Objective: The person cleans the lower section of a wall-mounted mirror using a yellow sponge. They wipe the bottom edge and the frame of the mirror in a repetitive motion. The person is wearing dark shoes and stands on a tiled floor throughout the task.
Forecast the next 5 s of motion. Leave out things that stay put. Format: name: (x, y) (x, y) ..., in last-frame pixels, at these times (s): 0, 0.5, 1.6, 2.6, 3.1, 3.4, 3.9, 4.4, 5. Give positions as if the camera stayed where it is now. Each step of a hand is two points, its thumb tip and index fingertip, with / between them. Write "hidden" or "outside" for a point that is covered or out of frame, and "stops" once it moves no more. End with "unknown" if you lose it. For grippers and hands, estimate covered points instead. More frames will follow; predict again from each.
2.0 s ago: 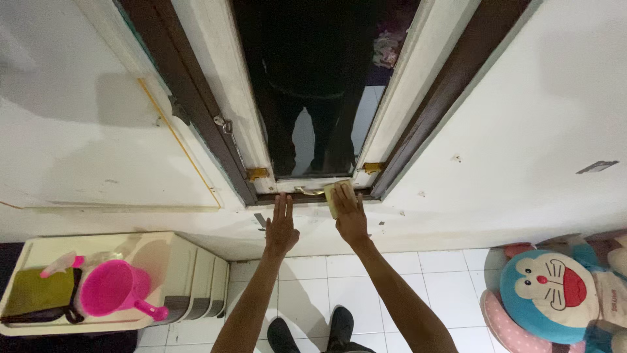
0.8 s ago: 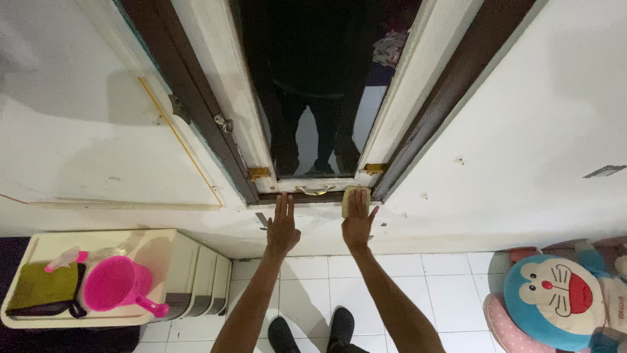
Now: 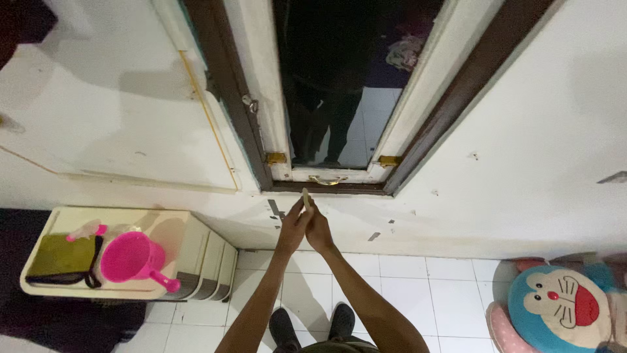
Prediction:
yellow sponge: (307, 200) (302, 198) (303, 173) (288, 183) (331, 184) (293, 177) (303, 190) (301, 192) (281, 191)
left hand: (312, 207)/(303, 196) (311, 203)/(300, 190) (316, 178)/(304, 163) (292, 188)/(280, 174) (326, 201)/(336, 182) (298, 192)/(293, 173) (303, 208)/(311, 186) (307, 206)/(308, 184) (280, 202)/(286, 182)
right hand: (306, 218)/(308, 198) (306, 231)/(304, 197) (350, 212)/(346, 183) (345, 214)/(345, 184) (345, 216)/(345, 188) (343, 214)/(346, 184) (345, 215)/(348, 184) (351, 216)/(357, 186) (352, 215)/(357, 186)

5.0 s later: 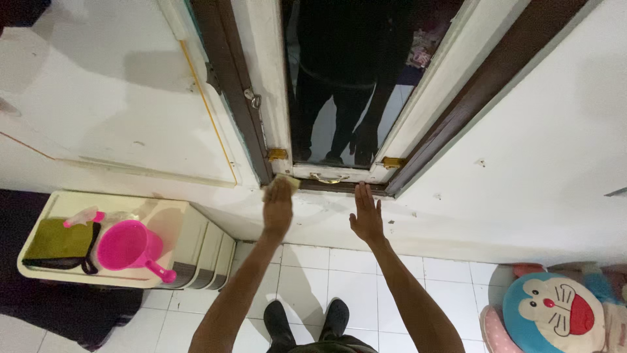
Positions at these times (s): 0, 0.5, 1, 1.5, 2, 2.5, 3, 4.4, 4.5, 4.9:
yellow sponge: (281, 187) (338, 195) (313, 177) (340, 195) (314, 184) (329, 185) (279, 155) (272, 176) (277, 174) (293, 177)
left hand: (280, 198)/(286, 179) (334, 207)/(342, 192) (310, 196)/(317, 172) (335, 205)/(345, 189) (316, 199)/(318, 179) (334, 198)/(338, 180) (286, 177)/(282, 148) (277, 191)/(258, 177) (285, 185)/(267, 170) (299, 189)/(292, 170)
right hand: (352, 215)/(358, 185) (350, 215)/(355, 186) (350, 215)/(357, 185) (351, 217)/(356, 188) (351, 215)/(357, 186) (351, 217)/(357, 186) (334, 204)/(338, 178) (329, 207)/(330, 177) stops

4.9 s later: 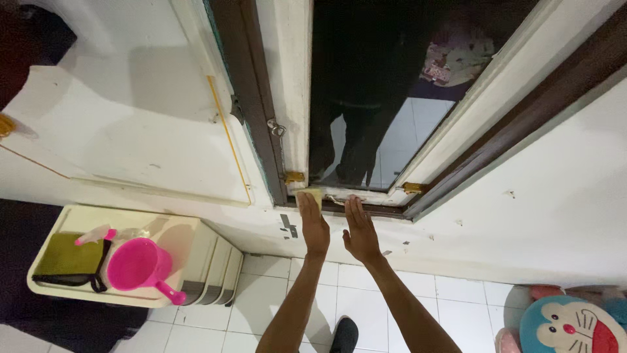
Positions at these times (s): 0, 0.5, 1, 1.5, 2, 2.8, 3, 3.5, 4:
yellow sponge: (310, 200) (306, 206) (305, 191) (303, 204) (313, 191) (314, 200) (317, 201) (297, 204) (328, 200)
left hand: (315, 212)/(308, 193) (309, 220)/(302, 200) (318, 205)/(303, 186) (305, 219)/(305, 196) (313, 216)/(305, 191) (316, 220)/(317, 196) (323, 214)/(320, 193) (304, 216)/(293, 195) (334, 217)/(333, 194)
right hand: (346, 230)/(348, 200) (343, 231)/(347, 200) (345, 233)/(349, 201) (343, 232)/(348, 201) (347, 232)/(349, 201) (347, 235)/(349, 204) (345, 235)/(348, 204) (361, 231)/(368, 202) (366, 236)/(367, 208)

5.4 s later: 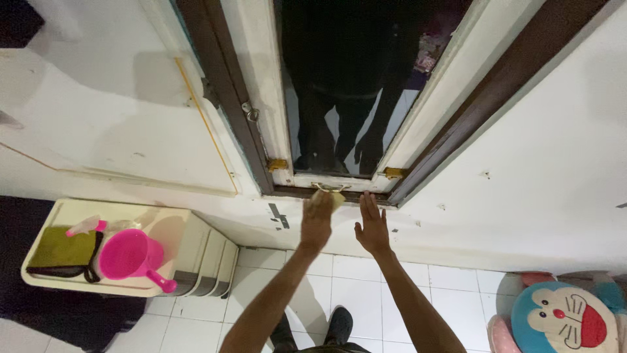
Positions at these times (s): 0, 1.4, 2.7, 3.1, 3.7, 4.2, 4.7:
yellow sponge: (328, 201) (296, 194) (346, 204) (281, 197) (270, 209) (325, 207) (295, 196)
left hand: (319, 215)/(330, 193) (298, 207)/(303, 190) (347, 218)/(349, 194) (283, 208)/(286, 188) (277, 226)/(264, 204) (331, 228)/(326, 200) (300, 218)/(294, 188)

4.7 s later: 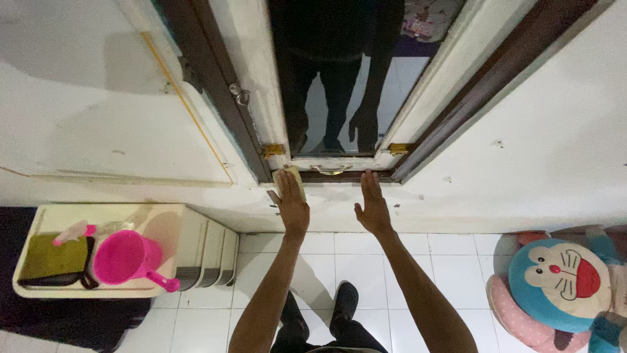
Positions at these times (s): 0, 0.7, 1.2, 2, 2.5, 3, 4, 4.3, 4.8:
yellow sponge: (291, 182) (312, 187) (359, 175) (281, 172) (285, 124) (288, 161) (286, 185) (292, 181) (271, 95)
left hand: (298, 204)/(289, 174) (314, 204)/(306, 176) (362, 188)/(364, 163) (285, 191)/(273, 161) (292, 139)/(276, 107) (293, 180)/(281, 149) (285, 204)/(284, 175) (295, 193)/(284, 170) (279, 117)/(272, 75)
right hand: (356, 204)/(364, 173) (359, 204)/(363, 176) (357, 207)/(363, 182) (340, 197)/(340, 174) (327, 202)/(322, 174) (326, 200)/(322, 170) (326, 202)/(323, 173) (325, 203)/(324, 173) (343, 193)/(341, 169)

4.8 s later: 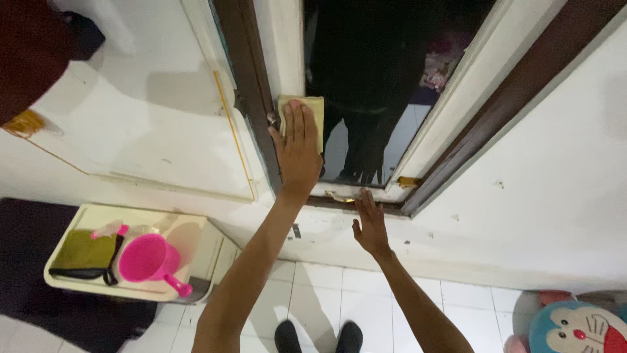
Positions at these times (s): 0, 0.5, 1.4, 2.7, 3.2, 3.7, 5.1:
yellow sponge: (302, 123) (306, 177) (312, 195) (309, 126) (308, 168) (309, 183) (309, 175)
left hand: (306, 142)/(305, 106) (310, 192)/(309, 164) (314, 213)/(316, 187) (320, 145)/(308, 108) (312, 188)/(307, 157) (310, 200)/(302, 170) (312, 190)/(313, 164)
right hand: (356, 220)/(357, 196) (353, 222)/(353, 199) (351, 221)/(350, 196) (358, 217)/(359, 191) (359, 217)/(359, 192) (356, 215)/(358, 191) (355, 207)/(356, 180)

